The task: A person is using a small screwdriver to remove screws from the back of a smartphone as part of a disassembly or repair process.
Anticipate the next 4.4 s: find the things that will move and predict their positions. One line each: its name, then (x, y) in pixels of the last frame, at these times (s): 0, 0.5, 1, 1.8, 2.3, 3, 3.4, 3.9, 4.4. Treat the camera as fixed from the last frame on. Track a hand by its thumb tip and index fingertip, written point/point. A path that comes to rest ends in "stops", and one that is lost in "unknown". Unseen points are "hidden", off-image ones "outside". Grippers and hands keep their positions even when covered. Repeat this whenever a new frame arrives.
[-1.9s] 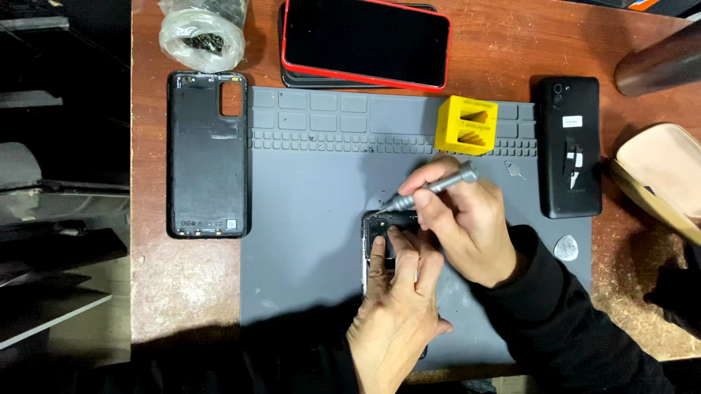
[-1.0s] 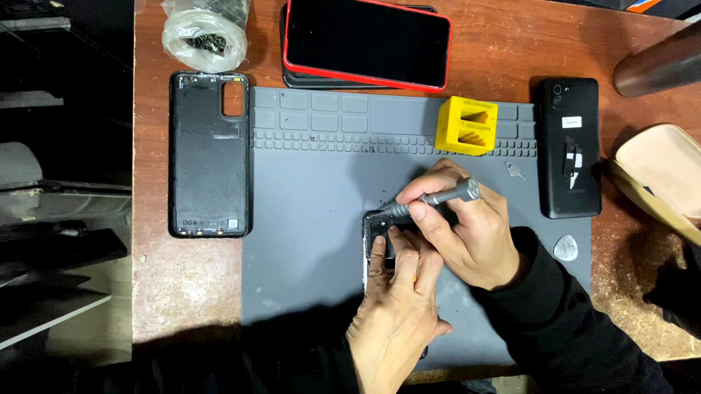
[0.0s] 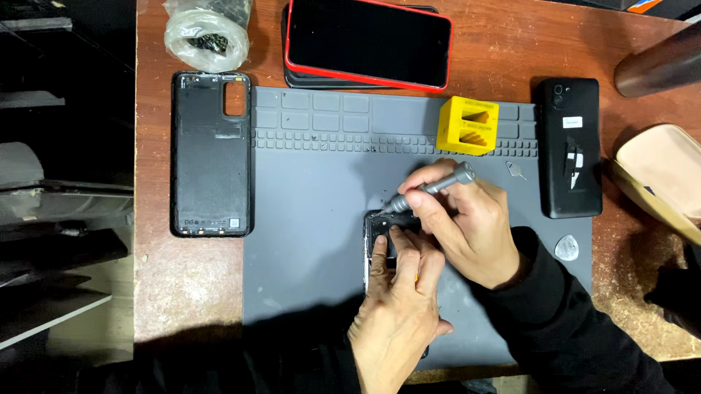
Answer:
silver precision screwdriver: (425, 190) (423, 182) (423, 183) (422, 185) (424, 191) (424, 202) (421, 193) (403, 209) (416, 207)
left hand: (449, 330)/(407, 252) (449, 330)/(414, 240) (448, 333)/(416, 235) (351, 197)/(357, 206) (361, 205)/(361, 211) (360, 207)/(360, 209) (363, 197)/(356, 202) (391, 227)/(384, 206) (395, 227)/(390, 204)
right hand: (413, 192)/(413, 191) (414, 182)/(415, 179) (410, 184)/(413, 186) (407, 188)/(412, 190) (405, 195)/(413, 190) (401, 204)/(412, 199) (387, 197)/(419, 201) (363, 221)/(391, 209) (376, 219)/(387, 196)

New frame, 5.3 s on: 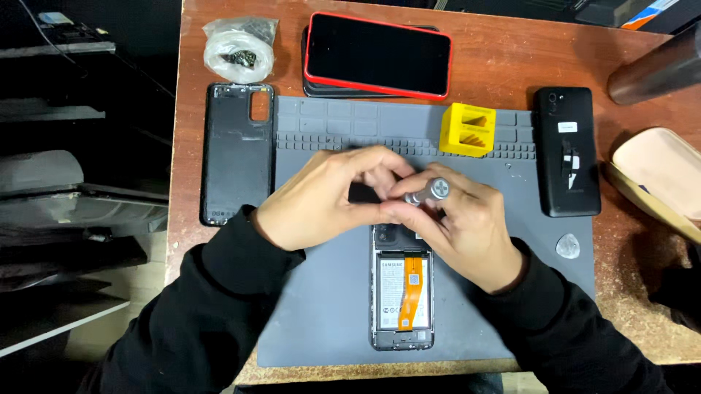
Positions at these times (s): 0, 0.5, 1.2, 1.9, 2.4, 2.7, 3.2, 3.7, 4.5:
silver precision screwdriver: (423, 195) (415, 198) (421, 197) (419, 194) (421, 200) (425, 197) (448, 180) (441, 180) (444, 174)
left hand: (405, 217)/(406, 184) (397, 219)/(401, 190) (402, 218)/(412, 184) (400, 228)/(410, 186) (397, 226)/(410, 187) (396, 213)/(403, 199) (388, 186)/(399, 173) (389, 192)/(393, 172) (390, 195)/(396, 178)
right hand: (387, 209)/(396, 193) (385, 220)/(393, 186) (390, 210)/(396, 193) (387, 211)/(400, 193) (390, 216)/(395, 194) (391, 216)/(397, 191) (434, 178)/(465, 202) (426, 180)/(442, 195) (438, 168)/(436, 185)

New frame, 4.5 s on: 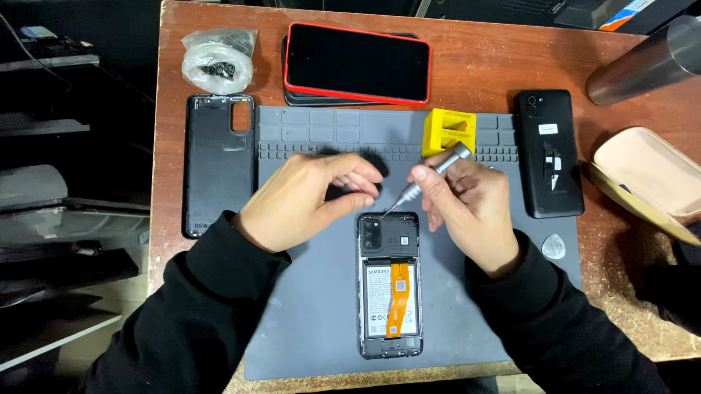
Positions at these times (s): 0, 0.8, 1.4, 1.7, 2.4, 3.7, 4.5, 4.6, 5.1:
left hand: (372, 201)/(378, 183) (374, 204)/(381, 189) (374, 203)/(383, 190) (374, 204)/(383, 191) (374, 205)/(383, 191) (380, 211)/(387, 198) (384, 203)/(393, 192) stops
right hand: (419, 172)/(419, 190) (418, 168)/(422, 188) (417, 166)/(424, 192) (417, 163)/(421, 187) (418, 162)/(409, 182) (417, 178)/(437, 217) (406, 191)/(424, 201) (413, 181)/(430, 214) (416, 170)/(423, 189)

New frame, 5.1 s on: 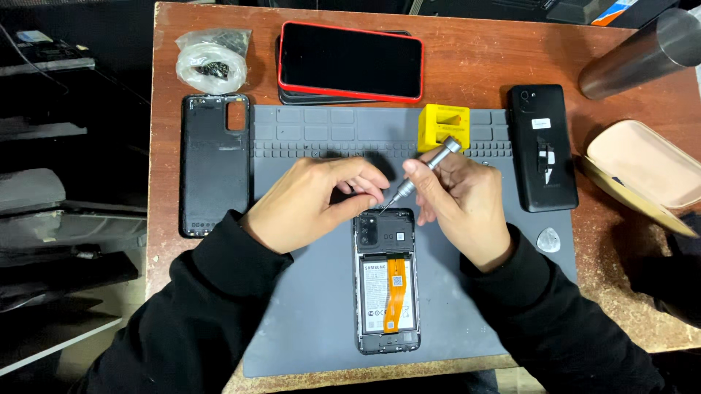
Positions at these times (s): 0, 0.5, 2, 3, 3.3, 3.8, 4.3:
silver precision screwdriver: (421, 175) (408, 197) (402, 203) (404, 208) (408, 201) (395, 192) (410, 196)
left hand: (375, 200)/(386, 189) (391, 216)/(385, 199) (400, 228)/(412, 182) (383, 224)/(408, 186) (390, 219)/(410, 168) (390, 222)/(402, 168) (399, 234)/(411, 166)
right hand: (409, 167)/(417, 185) (375, 216)/(390, 198) (386, 224)/(392, 198) (381, 220)/(391, 208) (387, 216)/(396, 204) (381, 225)/(411, 219) (384, 214)/(396, 198)

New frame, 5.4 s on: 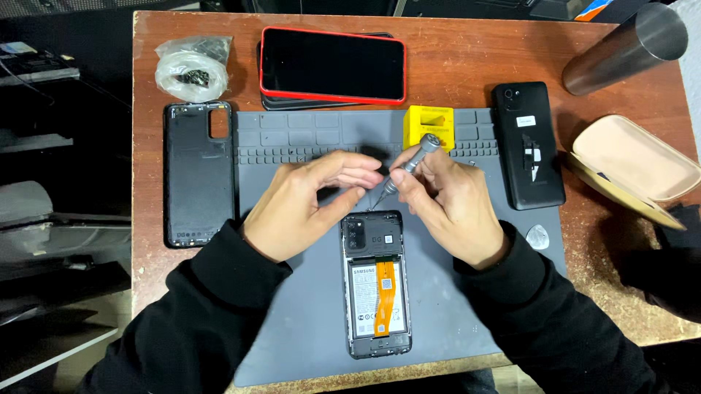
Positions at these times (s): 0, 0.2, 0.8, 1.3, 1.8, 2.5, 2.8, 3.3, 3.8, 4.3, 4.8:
silver precision screwdriver: (404, 171) (415, 168) (436, 185) (433, 186) (433, 186) (432, 192) (431, 189) (433, 203) (417, 190) stops
left hand: (358, 190)/(378, 165) (361, 192)/(378, 170) (369, 205)/(385, 195) (373, 211)/(387, 199) (373, 212)/(386, 201) (376, 207)/(389, 195) (381, 208)/(392, 197) (398, 219)/(398, 208) (400, 217)/(408, 172) stops
right hand: (397, 177)/(423, 188) (408, 172)/(413, 178) (439, 181)/(425, 182) (435, 185)/(420, 183) (437, 185)/(421, 185) (422, 197)/(423, 191) (418, 192)/(422, 185) (400, 207)/(402, 189) (395, 206)/(416, 203) (387, 214)/(407, 199) (395, 206)/(402, 203)

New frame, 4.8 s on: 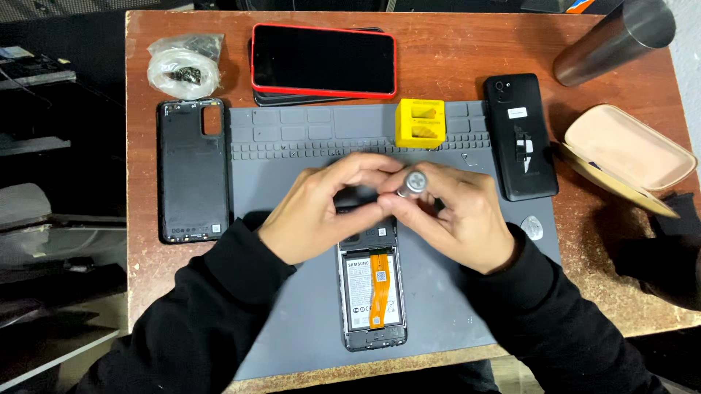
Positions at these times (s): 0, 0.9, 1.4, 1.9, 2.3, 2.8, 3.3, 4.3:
silver precision screwdriver: (409, 187) (410, 194) (404, 191) (409, 187) (416, 172) (402, 176) (426, 172) (438, 173)
left hand: (390, 210)/(398, 168) (387, 213)/(394, 174) (396, 229)/(401, 174) (385, 208)/(392, 171) (361, 178)/(364, 156) (365, 186)/(367, 170) (367, 186)/(370, 170) (383, 211)/(393, 188)
right hand: (386, 199)/(393, 196) (378, 217)/(395, 195) (376, 209)/(391, 195) (381, 206)/(400, 187) (407, 173)/(413, 175) (394, 180)/(394, 173) (424, 168)/(420, 166) (438, 164)/(432, 169)

